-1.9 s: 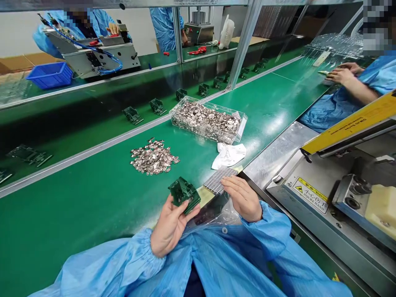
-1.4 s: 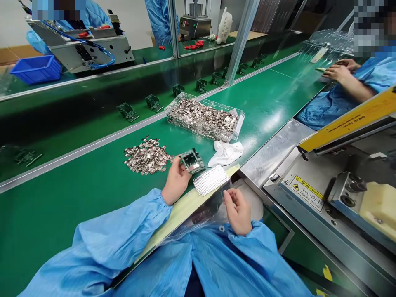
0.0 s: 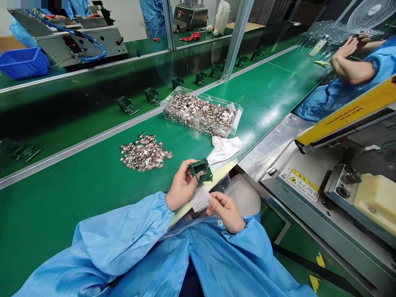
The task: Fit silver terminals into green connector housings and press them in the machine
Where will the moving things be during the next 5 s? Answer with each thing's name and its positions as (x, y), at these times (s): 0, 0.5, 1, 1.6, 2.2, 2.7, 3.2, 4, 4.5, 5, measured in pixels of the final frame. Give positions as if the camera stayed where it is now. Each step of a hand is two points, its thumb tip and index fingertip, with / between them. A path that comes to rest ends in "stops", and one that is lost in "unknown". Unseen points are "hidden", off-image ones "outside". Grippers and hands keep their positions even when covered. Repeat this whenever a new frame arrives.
green connector housing: (200, 172) (201, 170) (197, 170) (198, 178) (205, 183) (332, 240) outside outside hidden hidden
green connector housing: hidden hidden hidden hidden hidden outside outside (282, 197) (247, 166) (111, 111)
left hand: (204, 174)/(198, 164) (203, 172)/(198, 162) (199, 173)/(194, 164) (198, 181)/(198, 170) (200, 188)/(203, 176) (285, 216)/(297, 185) outside (282, 204)/(293, 188) (239, 179)/(252, 155) (116, 114)/(93, 106)
right hand: (210, 197)/(207, 203) (208, 200)/(207, 210) (222, 195)/(219, 188) (209, 182)/(205, 182) (209, 183)/(212, 183) (313, 247)/(332, 213) outside unknown

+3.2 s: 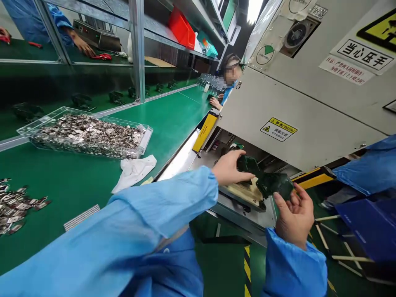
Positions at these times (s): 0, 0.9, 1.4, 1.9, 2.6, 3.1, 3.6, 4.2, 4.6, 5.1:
green connector housing: (275, 186) (245, 176) stops
green connector housing: (248, 165) (180, 196) (139, 181) outside outside stops
green connector housing: hidden hidden hidden hidden hidden hidden outside (12, 245) (7, 252) (35, 255)
left hand: (252, 177)/(245, 154) (179, 203)/(187, 185) (120, 199)/(139, 170) outside unknown

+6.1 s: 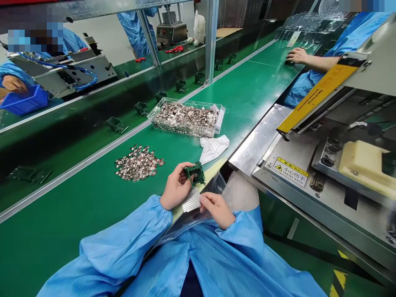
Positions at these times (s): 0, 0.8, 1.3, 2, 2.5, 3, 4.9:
green connector housing: hidden hidden hidden hidden outside outside (108, 125)
green connector housing: (195, 173) (189, 172) (189, 174) (195, 181) (281, 215) outside hidden
ribbed silver terminal strip: (192, 199) (186, 185) stops
left hand: (196, 177)/(193, 166) (192, 174)/(188, 164) (189, 177)/(185, 168) (191, 185)/(192, 174) (265, 212)/(280, 194) outside (114, 125)/(99, 121)
right hand: (200, 197)/(198, 207) (207, 206)/(203, 209) (206, 182)/(207, 181) (195, 180)/(202, 181) (288, 220)/(289, 207) outside (211, 161)/(210, 158)

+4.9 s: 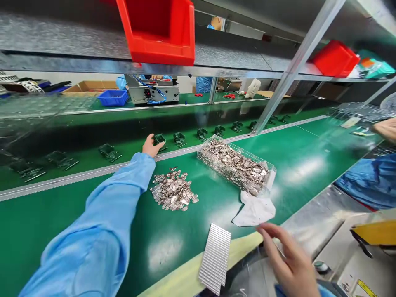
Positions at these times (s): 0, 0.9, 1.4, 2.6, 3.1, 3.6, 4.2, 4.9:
green connector housing: (159, 139) (169, 140) stops
green connector housing: (110, 152) (103, 150) (142, 186) (192, 243) (207, 266) (229, 237) (225, 234) (233, 251)
ribbed silver terminal strip: (215, 257) (215, 257) (215, 257) (215, 257) (215, 257) (213, 269) (213, 254) (213, 254)
left hand: (166, 144)/(156, 135) (122, 160)/(107, 150) (162, 197)/(154, 181) (192, 244)/(192, 227) (204, 263)/(206, 245) (232, 244)/(224, 224) (229, 240)/(222, 222) (227, 256)/(230, 238)
right hand: (264, 239)/(260, 232) (189, 176)/(188, 176) (197, 205)/(196, 205) (198, 240)/(206, 235) (210, 263)/(227, 273) (224, 283)/outside (219, 290)/outside (236, 254)/(234, 256)

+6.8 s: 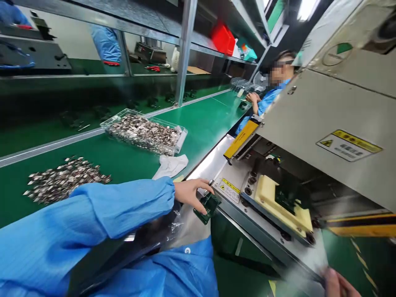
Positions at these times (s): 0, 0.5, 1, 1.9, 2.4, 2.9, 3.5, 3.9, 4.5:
green connector housing: (207, 206) (205, 208) (12, 130) hidden hidden hidden hidden hidden hidden
green connector housing: hidden hidden hidden hidden hidden outside outside outside (105, 221)
ribbed silver terminal strip: (128, 213) (128, 213) (128, 213) (128, 213) (128, 213) (128, 213) (128, 213) (117, 214) (95, 218)
left hand: (204, 215)/(214, 195) (205, 212)/(213, 196) (25, 133)/(5, 120) outside outside outside outside outside (106, 233)/(101, 208)

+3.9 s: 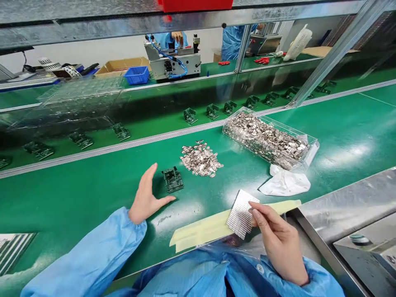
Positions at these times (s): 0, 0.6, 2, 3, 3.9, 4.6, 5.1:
green connector housing: (173, 179) (233, 214) (243, 235) (262, 204) (269, 215) outside hidden
ribbed silver terminal strip: (243, 214) (266, 225) stops
left hand: (172, 194)/(160, 167) (239, 228)/(233, 200) (240, 237)/(246, 223) (272, 212)/(260, 195) (262, 217)/(266, 205) outside unknown
right hand: (253, 212)/(249, 206) (252, 230)/(250, 234) (251, 238)/(255, 242) (243, 238)/(242, 251) (269, 215)/(268, 219) outside unknown

